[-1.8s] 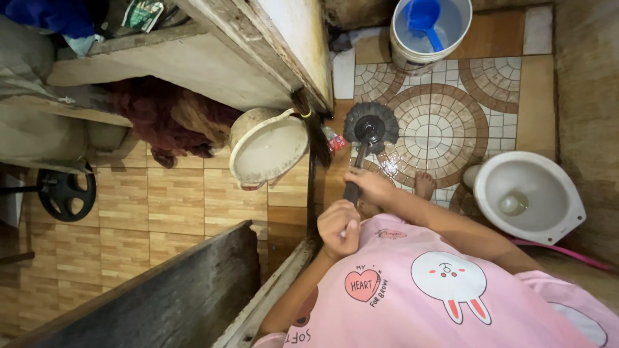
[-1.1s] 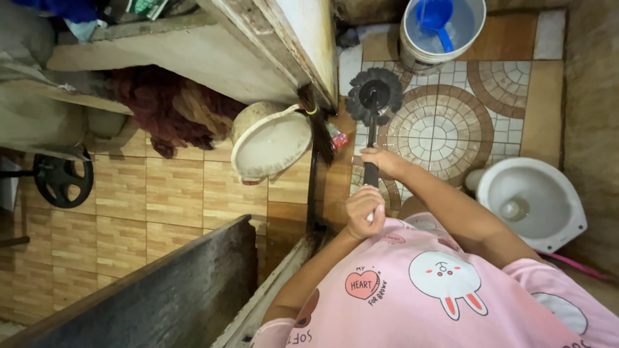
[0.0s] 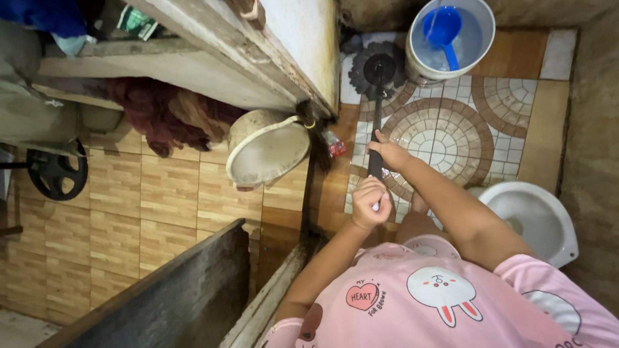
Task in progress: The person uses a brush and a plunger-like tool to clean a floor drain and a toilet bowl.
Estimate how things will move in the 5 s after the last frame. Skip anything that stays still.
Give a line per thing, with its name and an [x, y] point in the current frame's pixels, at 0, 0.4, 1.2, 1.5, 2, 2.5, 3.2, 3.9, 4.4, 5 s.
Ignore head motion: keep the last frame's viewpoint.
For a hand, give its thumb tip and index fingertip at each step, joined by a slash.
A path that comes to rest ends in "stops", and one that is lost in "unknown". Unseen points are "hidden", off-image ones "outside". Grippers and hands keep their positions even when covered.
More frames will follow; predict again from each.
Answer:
dark mop with round grey head: [379, 77] [371, 108] [367, 165] [364, 163] [360, 147] [363, 108] [371, 75] [366, 82] [362, 136] [351, 220]
left hand: [385, 193]/[384, 197] [380, 223]/[379, 229] [395, 251]/[392, 258] [387, 256]/[384, 263] [369, 250]/[368, 255] [372, 207]/[372, 211] [390, 144]/[390, 146] [389, 175]/[391, 182] [372, 238]/[377, 244] [325, 321]/[333, 322]
right hand: [374, 159]/[366, 155] [362, 173]/[367, 161] [368, 203]/[362, 205] [368, 208]/[364, 203] [362, 196]/[355, 191] [369, 163]/[360, 159] [373, 122]/[367, 117] [376, 143]/[368, 138] [374, 193]/[361, 187] [347, 266]/[333, 256]

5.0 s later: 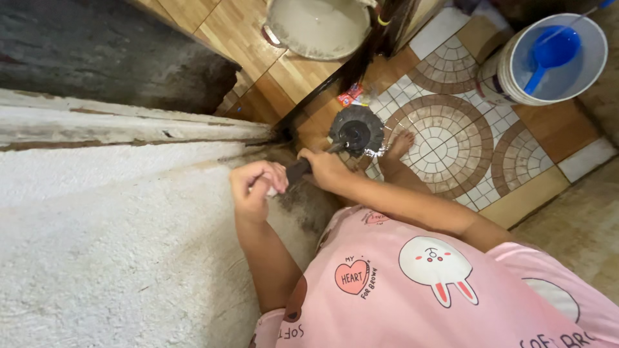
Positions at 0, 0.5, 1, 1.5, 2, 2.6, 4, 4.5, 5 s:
dark mop with round grey head: [351, 138] [364, 139] [404, 123] [440, 81] [479, 50] [479, 52] [427, 97] [461, 54] [484, 30]
left hand: [270, 182]/[275, 187] [266, 166]/[273, 169] [322, 154]/[321, 161] [350, 139]/[348, 144] [392, 120]/[390, 123] [394, 122]/[395, 125] [394, 194]/[394, 193] [405, 158]/[403, 159] [420, 138]/[419, 139]
right hand: [305, 174]/[302, 157] [309, 165]/[312, 152] [351, 149]/[348, 136] [380, 125]/[372, 115] [405, 106]/[408, 92] [410, 98]/[409, 96] [392, 146]/[388, 145] [409, 119]/[408, 114] [420, 107]/[417, 98]

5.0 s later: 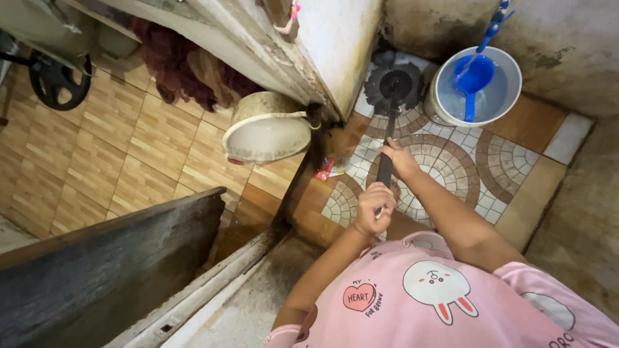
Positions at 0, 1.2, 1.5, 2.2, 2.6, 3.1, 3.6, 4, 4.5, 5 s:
dark mop with round grey head: [395, 92] [376, 141] [371, 173] [370, 192] [380, 166] [392, 132] [393, 115] [391, 97] [390, 102] [371, 141]
left hand: [389, 209]/[388, 210] [363, 257]/[365, 260] [363, 275]/[366, 279] [360, 298]/[359, 299] [364, 269]/[363, 271] [379, 228]/[378, 233] [377, 164]/[377, 172] [402, 145]/[400, 149] [371, 180]/[369, 182] [315, 211]/[312, 212]
right hand: [383, 158]/[377, 152] [367, 199]/[361, 192] [364, 217]/[358, 208] [363, 226]/[355, 218] [371, 206]/[364, 199] [378, 176]/[373, 169] [375, 141]/[371, 134] [381, 125]/[377, 120] [370, 147]/[365, 140] [339, 173]/[340, 167]

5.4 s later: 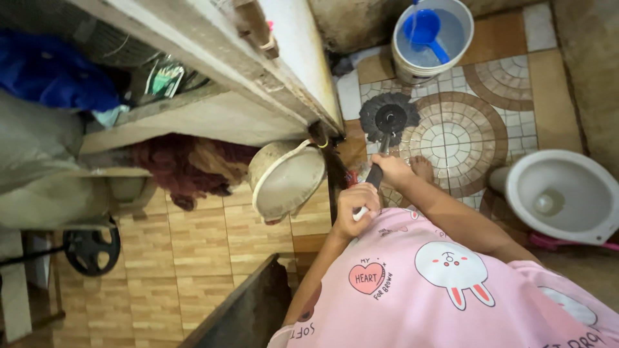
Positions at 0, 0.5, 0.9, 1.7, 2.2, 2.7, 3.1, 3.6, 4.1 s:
dark mop with round grey head: [389, 124] [441, 109] [501, 88] [562, 57] [566, 64] [520, 81] [466, 105] [418, 127] [412, 131]
left hand: [373, 212]/[373, 212] [421, 199]/[420, 196] [468, 180]/[467, 177] [518, 150]/[519, 145] [516, 146]/[515, 144] [468, 172]/[468, 168] [420, 197]/[419, 195] [360, 221]/[359, 217] [326, 219]/[330, 213]
right hand: [372, 172]/[372, 164] [409, 162]/[411, 149] [448, 145]/[453, 131] [490, 119]/[497, 109] [489, 122]/[494, 109] [449, 136]/[446, 136] [410, 164]/[408, 155] [376, 182]/[372, 172] [364, 178]/[362, 171]

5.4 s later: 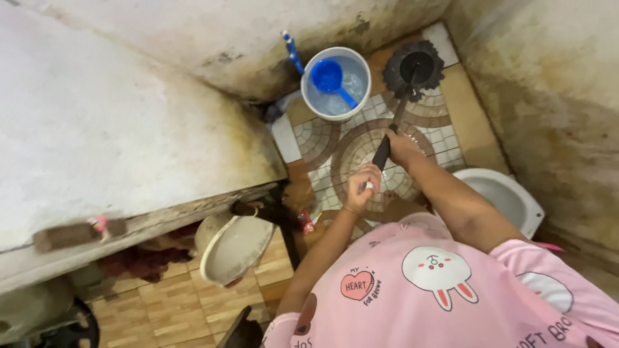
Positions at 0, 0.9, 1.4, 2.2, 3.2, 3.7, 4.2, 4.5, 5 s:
dark mop with round grey head: [413, 75] [413, 77] [387, 119] [321, 200] [319, 200] [362, 152] [401, 104] [408, 100] [391, 121]
left hand: [373, 190]/[374, 188] [366, 203]/[368, 200] [333, 247]/[336, 243] [247, 320]/[249, 316] [236, 313]/[243, 309] [295, 260]/[297, 258] [360, 222]/[360, 222] [371, 214]/[371, 214] [340, 236]/[343, 234]
right hand: [388, 149]/[386, 130] [382, 160]/[382, 140] [356, 197]/[355, 179] [290, 256]/[294, 247] [299, 248]/[295, 236] [332, 213]/[333, 197] [379, 174]/[373, 162] [385, 170]/[378, 156] [367, 189]/[359, 174]

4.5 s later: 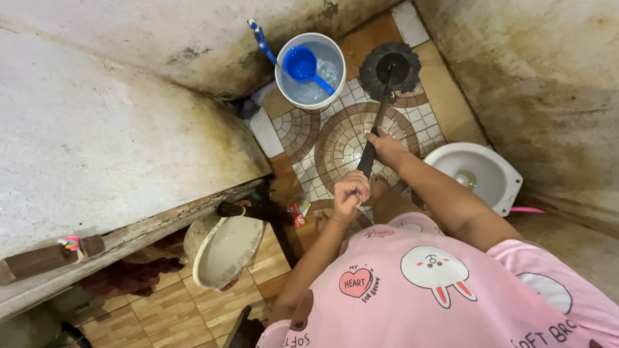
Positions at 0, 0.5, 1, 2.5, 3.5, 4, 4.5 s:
dark mop with round grey head: [391, 76] [374, 100] [320, 152] [250, 198] [338, 147] [407, 115] [425, 112]
left hand: [361, 199]/[361, 198] [332, 225]/[334, 222] [287, 273]/[291, 271] [255, 303]/[253, 305] [351, 263]/[351, 259] [411, 236]/[409, 233] [418, 234]/[416, 231]
right hand: [372, 150]/[364, 136] [355, 171]/[346, 157] [313, 213]/[306, 192] [269, 238]/[263, 234] [341, 200]/[337, 184] [392, 169]/[391, 159] [404, 165]/[404, 156]

